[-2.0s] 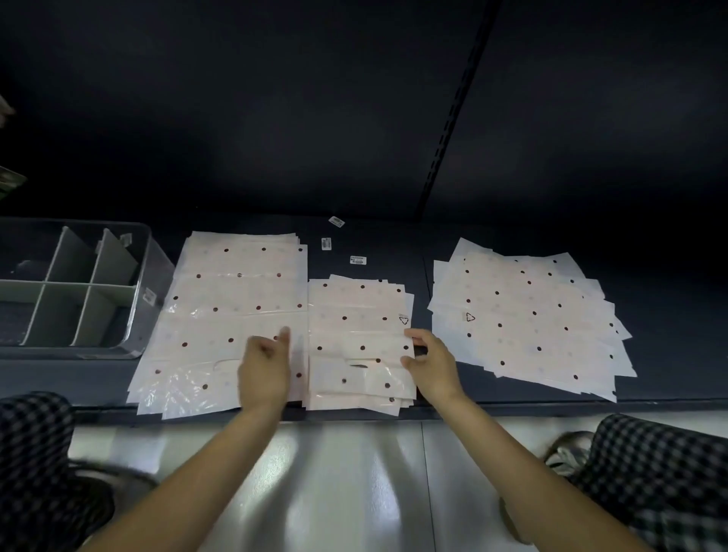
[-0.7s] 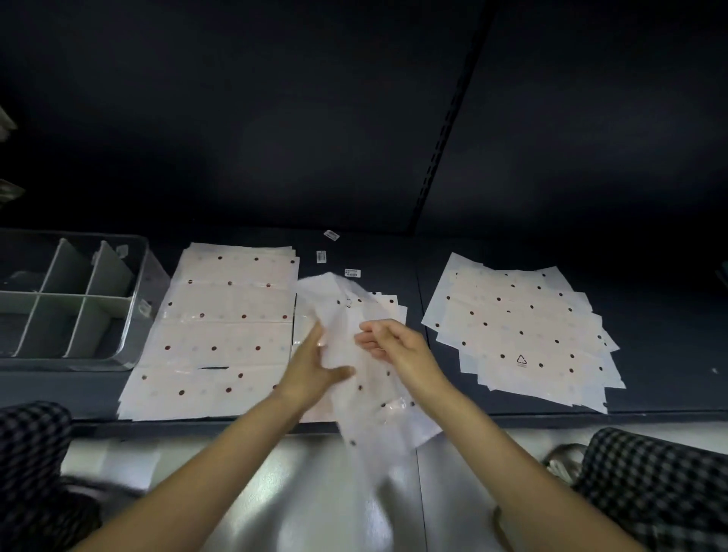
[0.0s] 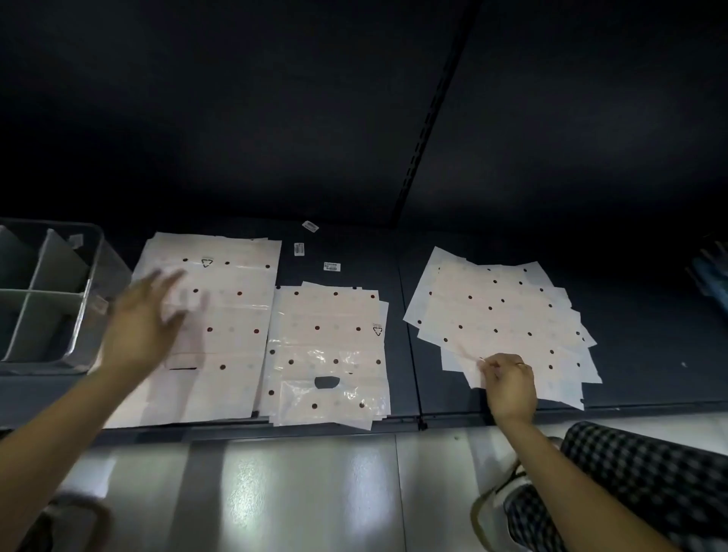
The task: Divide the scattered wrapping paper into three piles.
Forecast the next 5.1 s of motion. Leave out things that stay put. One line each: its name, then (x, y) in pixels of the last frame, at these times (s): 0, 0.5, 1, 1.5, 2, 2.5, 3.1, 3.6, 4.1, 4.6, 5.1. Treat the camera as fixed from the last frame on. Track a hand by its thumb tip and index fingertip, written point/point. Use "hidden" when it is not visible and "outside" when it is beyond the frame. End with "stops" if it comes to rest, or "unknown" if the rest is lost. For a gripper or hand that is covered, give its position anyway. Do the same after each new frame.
small pink polka-dot wrapping bag: (508, 339) (367, 389) (323, 348) (332, 344) (332, 344) (332, 344) (332, 344) (332, 344) hidden hidden hidden
large pink polka-dot wrapping bag: hidden hidden (499, 319) (502, 323) (382, 350) (216, 348) (189, 342) stops
small pink polka-dot wrapping bag: hidden hidden hidden hidden hidden (503, 334) (435, 367) (353, 361) (326, 344) (320, 350) (320, 350)
large pink polka-dot wrapping bag: hidden hidden hidden hidden hidden hidden hidden (485, 313) (485, 313) (480, 312) (419, 342)
left hand: (182, 314)/(177, 272) (365, 418)/(355, 330) (288, 309)/(272, 277) (302, 311)/(297, 280) (356, 359)/(360, 324) (172, 327)/(160, 293) (199, 345)/(184, 294) (321, 352)/(315, 323) (286, 313)/(270, 279) (324, 363)/(331, 348) (350, 330)/(320, 314)
right hand: (487, 365)/(488, 370) (390, 324)/(389, 327) (467, 354)/(484, 336) (487, 347)/(483, 349) (356, 335)/(354, 332) (476, 362)/(493, 357) (436, 333)/(430, 338) (406, 323)/(406, 328) (488, 356)/(487, 357) (491, 354)/(483, 345) (395, 363)/(393, 377)

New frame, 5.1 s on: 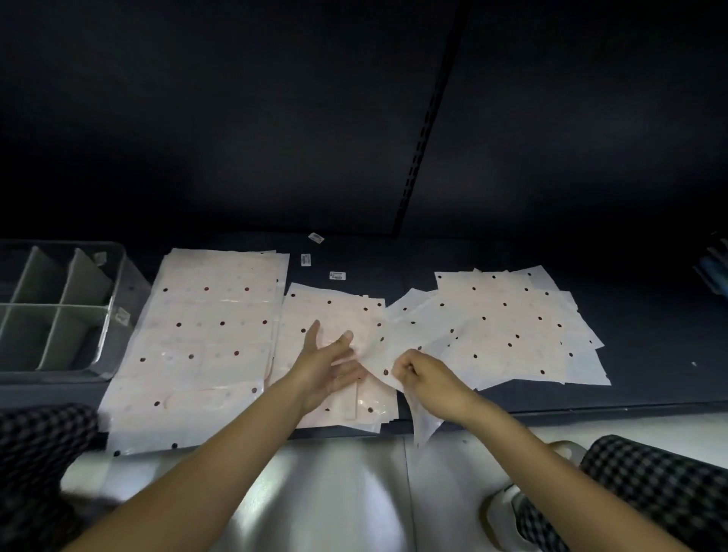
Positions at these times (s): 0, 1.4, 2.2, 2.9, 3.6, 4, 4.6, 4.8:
large pink polka-dot wrapping bag: (419, 344) (207, 322) (202, 338) stops
small pink polka-dot wrapping bag: hidden hidden (500, 327) (330, 348) (330, 348) hidden hidden hidden
small pink polka-dot wrapping bag: hidden hidden hidden (475, 320) (342, 332) (353, 366) (342, 356) (342, 356)
left hand: (353, 335)/(326, 321) (146, 329)/(109, 290) (256, 383)/(245, 351) (344, 424)/(334, 365) (315, 351)/(319, 323) (285, 301)/(302, 270) (332, 395)/(337, 360) (336, 401)/(341, 367)
right hand: (398, 365)/(395, 379) (251, 304)/(257, 291) (470, 360)/(484, 348) (444, 336)/(432, 336) (356, 357)/(363, 326) (375, 313)/(376, 332) (441, 348)/(445, 342) (451, 342)/(449, 344)

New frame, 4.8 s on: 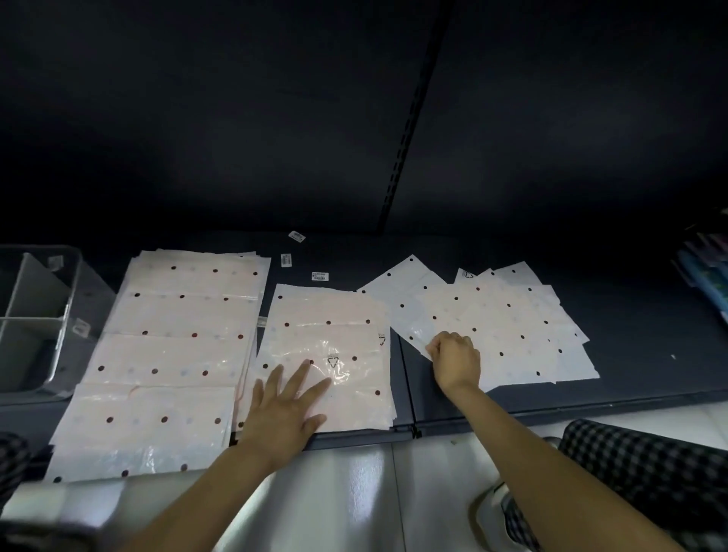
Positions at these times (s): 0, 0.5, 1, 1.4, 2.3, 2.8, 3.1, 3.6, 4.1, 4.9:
small pink polka-dot wrapping bag: (419, 310) (343, 366) (343, 363) (336, 365) (336, 365) hidden hidden hidden hidden hidden
large pink polka-dot wrapping bag: hidden (507, 330) (507, 330) (492, 336) (194, 360) (178, 354) stops
small pink polka-dot wrapping bag: hidden hidden hidden hidden (479, 333) (321, 377) (331, 368) (366, 348) (366, 348) hidden
small pink polka-dot wrapping bag: hidden hidden hidden hidden hidden (502, 325) (502, 325) (505, 324) (385, 380) (341, 358)
large pink polka-dot wrapping bag: hidden hidden hidden (507, 325) (507, 325) (507, 325) (507, 325) (507, 325) (507, 325) (440, 304)
left hand: (321, 410)/(326, 373) (318, 373)/(304, 338) (285, 380)/(301, 366) (348, 392)/(346, 353) (121, 327)/(117, 291) (350, 372)/(333, 327) (299, 344)/(288, 319) (314, 349)/(292, 310) (378, 377)/(364, 342) (272, 356)/(264, 344)
right hand: (439, 343)/(437, 345) (345, 371)/(338, 379) (454, 367)/(471, 358) (443, 321)/(441, 332) (473, 363)/(466, 369) (353, 313)/(350, 318) (450, 335)/(466, 323) (496, 345)/(487, 347) (376, 328)/(373, 338) (399, 305)/(395, 309)

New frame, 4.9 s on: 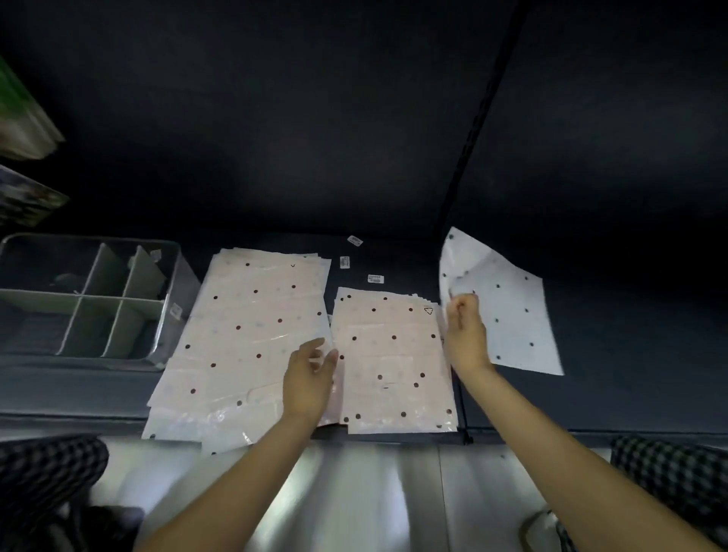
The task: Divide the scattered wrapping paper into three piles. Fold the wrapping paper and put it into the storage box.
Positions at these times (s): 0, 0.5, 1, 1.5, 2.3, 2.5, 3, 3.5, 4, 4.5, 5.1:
large pink polka-dot wrapping bag: (498, 310) (251, 345) (214, 359) (214, 327) (224, 338) (224, 354) (226, 357) (232, 341) (237, 354) (239, 350) (228, 346)
left hand: (333, 348)/(325, 338) (222, 377)/(198, 344) (207, 406)/(221, 404) (179, 352)/(183, 334) (251, 404)/(251, 358) (233, 413)/(242, 362) (210, 394)/(220, 364) (219, 375)/(224, 341) (209, 366)/(199, 374) (242, 412)/(251, 359) (232, 418)/(242, 369)
right hand: (455, 309)/(450, 312) (288, 392)/(288, 396) (278, 418)/(276, 392) (263, 317)/(276, 314) (247, 328)/(255, 302) (254, 397)/(267, 355) (280, 374)/(286, 342) (296, 343)/(289, 342) (308, 351)/(321, 357) (320, 352)/(332, 350) (280, 369)/(303, 335)

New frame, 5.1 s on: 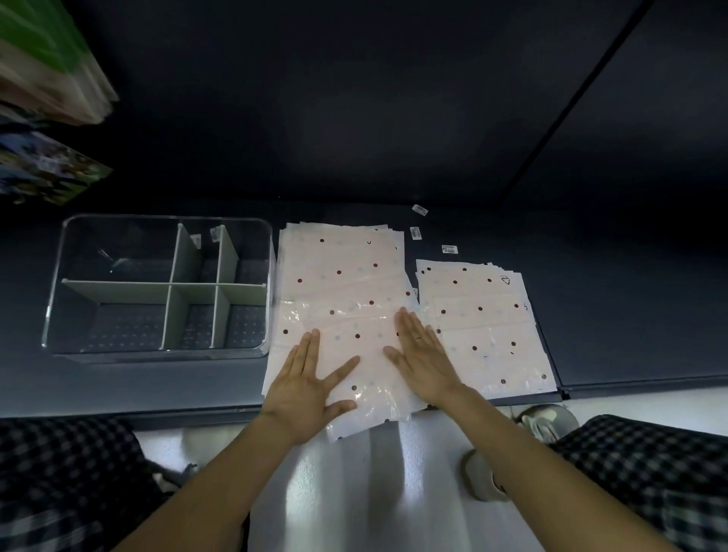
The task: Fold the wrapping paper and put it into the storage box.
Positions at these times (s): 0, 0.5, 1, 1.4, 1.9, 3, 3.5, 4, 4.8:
large pink polka-dot wrapping bag: (347, 328) (341, 327) (371, 309) (364, 329) (357, 379) (277, 322) (133, 231) (105, 253) (112, 255)
left hand: (356, 398)/(355, 348) (356, 390)/(352, 353) (356, 318)/(358, 325) (337, 331)/(338, 338) (301, 345)/(317, 353) (234, 318)/(239, 332) (165, 329)/(169, 328) (158, 330)/(165, 312) (159, 318)/(150, 311)
right hand: (386, 346)/(398, 310) (359, 339)/(361, 316) (362, 305)/(362, 300) (368, 323)/(359, 320) (377, 344)/(375, 345) (298, 297)/(294, 314) (142, 212)/(147, 221) (83, 239)/(107, 243) (247, 288)/(245, 271)

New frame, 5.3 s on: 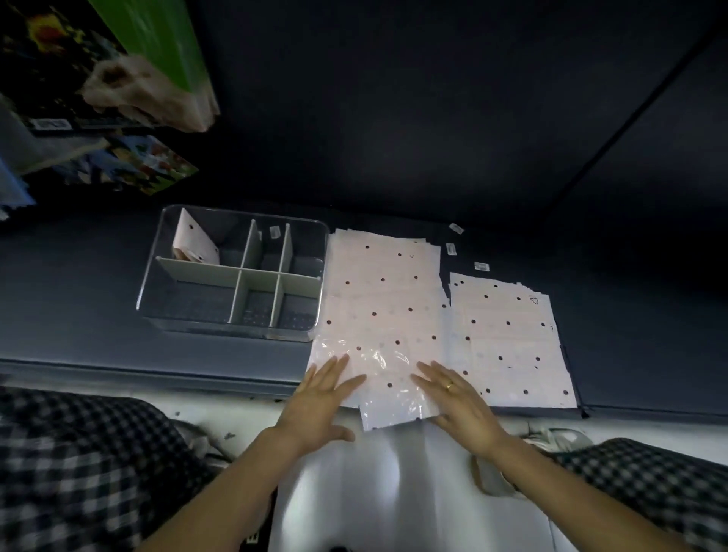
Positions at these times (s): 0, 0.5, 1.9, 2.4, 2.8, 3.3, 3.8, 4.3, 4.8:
left hand: (356, 430)/(364, 368) (369, 389)/(370, 381) (384, 396)/(376, 360) (381, 401)/(380, 352) (363, 397)/(361, 350) (364, 375)/(361, 352) (366, 374)/(362, 365) (366, 374)/(364, 361) (368, 366)/(373, 343)
right hand: (432, 414)/(414, 370) (421, 375)/(422, 389) (402, 286)/(405, 278) (426, 397)/(432, 349) (423, 366)/(422, 348) (408, 373)/(413, 368) (403, 368)/(403, 362) (404, 363)/(405, 361) (414, 362)/(406, 362)

